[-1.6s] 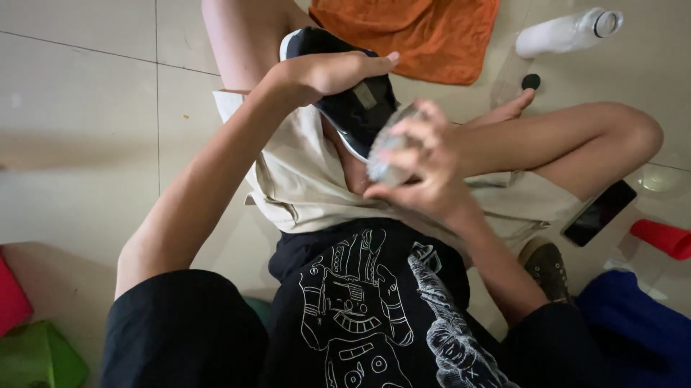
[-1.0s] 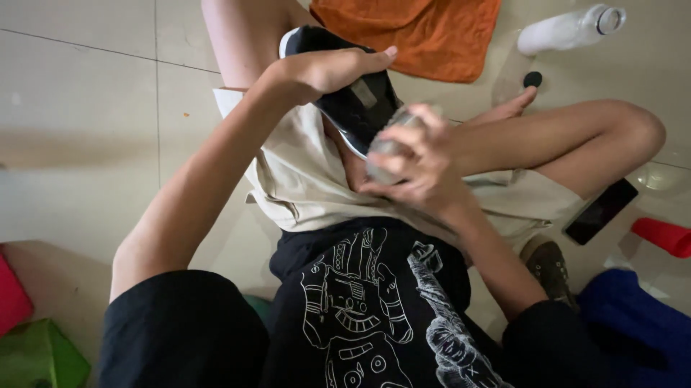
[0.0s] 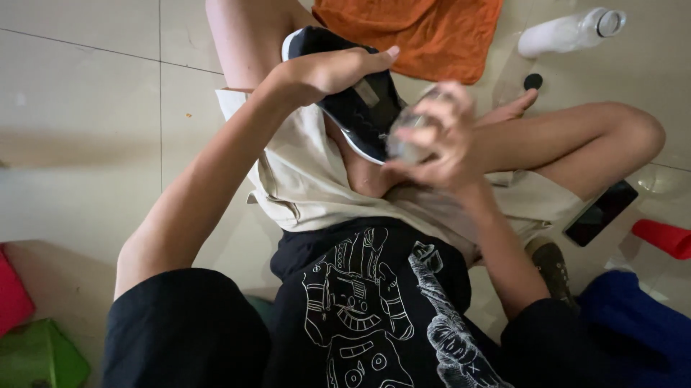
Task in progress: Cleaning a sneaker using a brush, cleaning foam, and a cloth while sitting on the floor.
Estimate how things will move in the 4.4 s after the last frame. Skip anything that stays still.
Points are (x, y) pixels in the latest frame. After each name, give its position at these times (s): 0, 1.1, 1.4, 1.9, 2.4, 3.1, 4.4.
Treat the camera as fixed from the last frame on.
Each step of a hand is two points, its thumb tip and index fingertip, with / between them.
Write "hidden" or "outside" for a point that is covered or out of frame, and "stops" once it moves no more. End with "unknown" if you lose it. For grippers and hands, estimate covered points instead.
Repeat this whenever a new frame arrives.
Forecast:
black sneaker with white sole: (350, 95) (328, 130) (325, 132) (326, 134) (319, 135) (335, 154) (298, 111)
round gray scrub brush with white bristles: (417, 129) outside outside (470, 4) stops
orange cloth: (415, 32) (415, 32) (415, 32) (415, 32) outside (253, 76) (201, 136)
left hand: (399, 50)/(385, 100) (318, 190)/(328, 85) (310, 191)/(335, 149) (315, 192)/(335, 156) (314, 181)/(334, 151) (323, 182)/(335, 124) (325, 187)/(334, 164)
right hand: (382, 169)/(400, 132) outside outside (433, 32)/(463, 3) outside (238, 107)/(233, 86) (308, 108)/(296, 88)

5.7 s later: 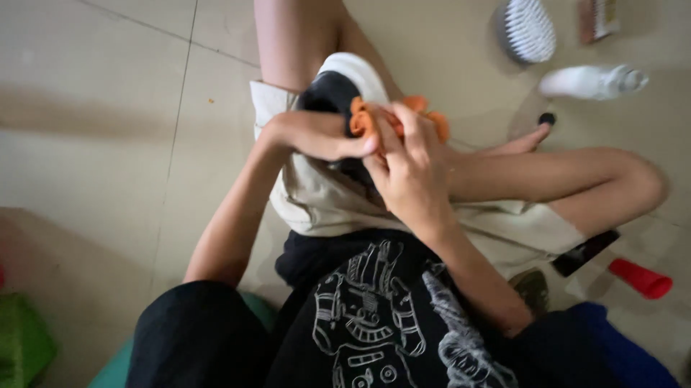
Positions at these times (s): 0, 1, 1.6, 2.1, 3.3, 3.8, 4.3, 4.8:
black sneaker with white sole: (348, 108) (402, 123) (410, 126) (403, 127) (410, 131) (410, 126) (409, 125) (401, 117)
orange cloth: (397, 122) (438, 195) (461, 194) (448, 166) (445, 215) (440, 209) (446, 195) (443, 150)
left hand: (373, 149)/(354, 161) (456, 110)/(394, 152) (448, 88)/(400, 144) (437, 78)/(399, 112) (459, 75)/(412, 122) (463, 67)/(411, 121) (458, 64)/(421, 136) (465, 53)/(417, 101)
right hand: (363, 141)/(373, 107) (419, 200)/(415, 176) (445, 203)/(450, 190) (439, 167)/(440, 145) (434, 206)/(430, 202) (438, 207)/(427, 187) (430, 200)/(425, 187) (450, 152)/(453, 125)

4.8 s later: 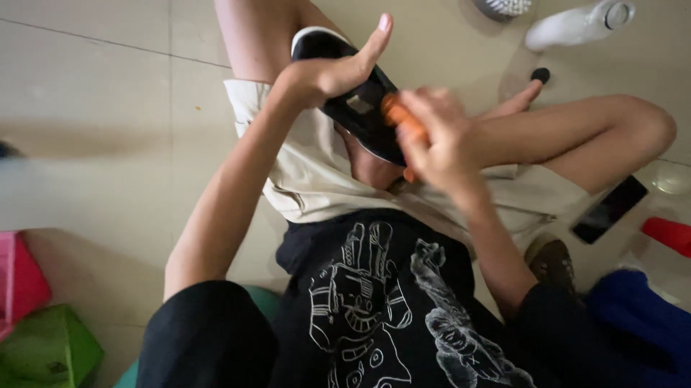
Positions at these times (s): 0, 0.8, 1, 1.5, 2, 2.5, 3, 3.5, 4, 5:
black sneaker with white sole: (358, 97) (362, 110) (356, 136) (381, 126) (443, 171) (444, 157) (410, 113) (416, 99) (408, 10) (443, 47)
orange cloth: (406, 124) (458, 127) (351, 51) (334, 89) (476, 188) (542, 176) (460, 149) (539, 190) (523, 134) (475, 58)
left hand: (392, 22)/(380, 82) (413, 183)/(383, 153) (396, 190)/(385, 147) (417, 194)/(410, 159) (446, 221)/(437, 222) (454, 206)/(454, 198) (445, 167)/(427, 167) (423, 62)/(411, 79) (338, 17)/(396, 17) (423, 43)/(459, 49)
right hand: (413, 126)/(411, 98) (476, 102)/(482, 88) (351, 30)/(340, 6) (347, 108)/(342, 80) (472, 201)/(479, 193) (572, 174)/(575, 171) (456, 142)/(457, 147) (557, 186)/(558, 172) (571, 114)/(562, 84) (482, 67)/(472, 42)

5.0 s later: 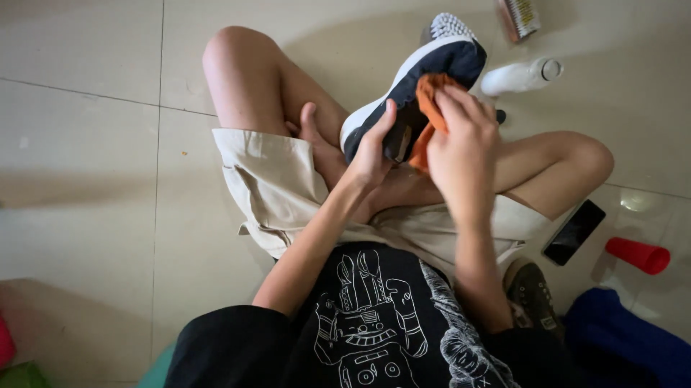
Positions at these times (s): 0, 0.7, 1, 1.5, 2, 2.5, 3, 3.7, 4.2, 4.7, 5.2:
black sneaker with white sole: (408, 99) (394, 100) (399, 105) (399, 126) (413, 96) (376, 80) (379, 89) (225, 27) outside (85, 8) (85, 8)
round gray scrub brush with white bristles: (447, 29) (447, 29) (447, 29) (447, 29) (447, 29) (447, 29) (447, 29) (447, 29) (447, 29) (447, 29) (481, 30)
orange cloth: (432, 113) (399, 85) (409, 108) (447, 96) (426, 171) (403, 147) (403, 147) (388, 122) (406, 113) (391, 75) (344, 87)
left hand: (390, 97)/(422, 100) (403, 102)/(418, 100) (430, 109)/(440, 116) (398, 109)/(430, 105) (343, 93)/(386, 101) (347, 94)/(327, 98) (326, 110)/(376, 109) (245, 45)/outside outside (394, 95)/(375, 62) (349, 98)/(336, 54)
right hand: (442, 115)/(432, 95) (391, 100)/(393, 70) (422, 109)/(424, 88) (469, 93)/(464, 69) (441, 152)/(450, 141) (429, 89)/(446, 58) (413, 43)/(427, 7) (388, 117)/(397, 95) (432, 104)/(432, 100) (414, 52)/(405, 41) (438, 39)/(443, 32)

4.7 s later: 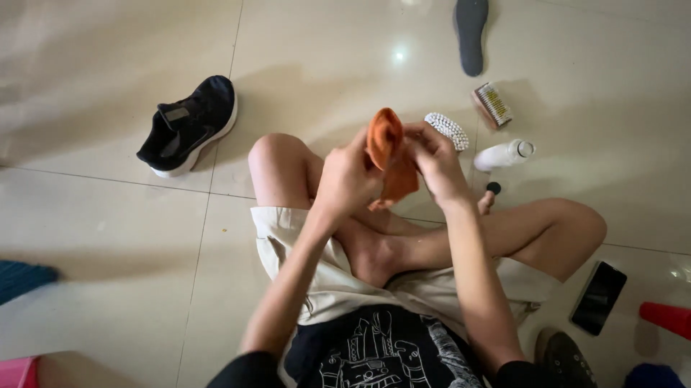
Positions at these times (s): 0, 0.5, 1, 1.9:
round gray scrub brush with white bristles: (447, 130) (461, 120) (517, 107) hidden
orange cloth: (391, 156) (356, 167) (360, 160) (437, 120)
rectangular wooden brush: (491, 106) (491, 106) (529, 87) hidden
left hand: (394, 170)/(378, 148) (360, 175)/(349, 144) (375, 163)/(373, 139) (467, 81)/(474, 51)
right hand: (407, 140)/(400, 132) (430, 129)/(434, 123) (472, 101)/(480, 97) (482, 91)/(481, 75)

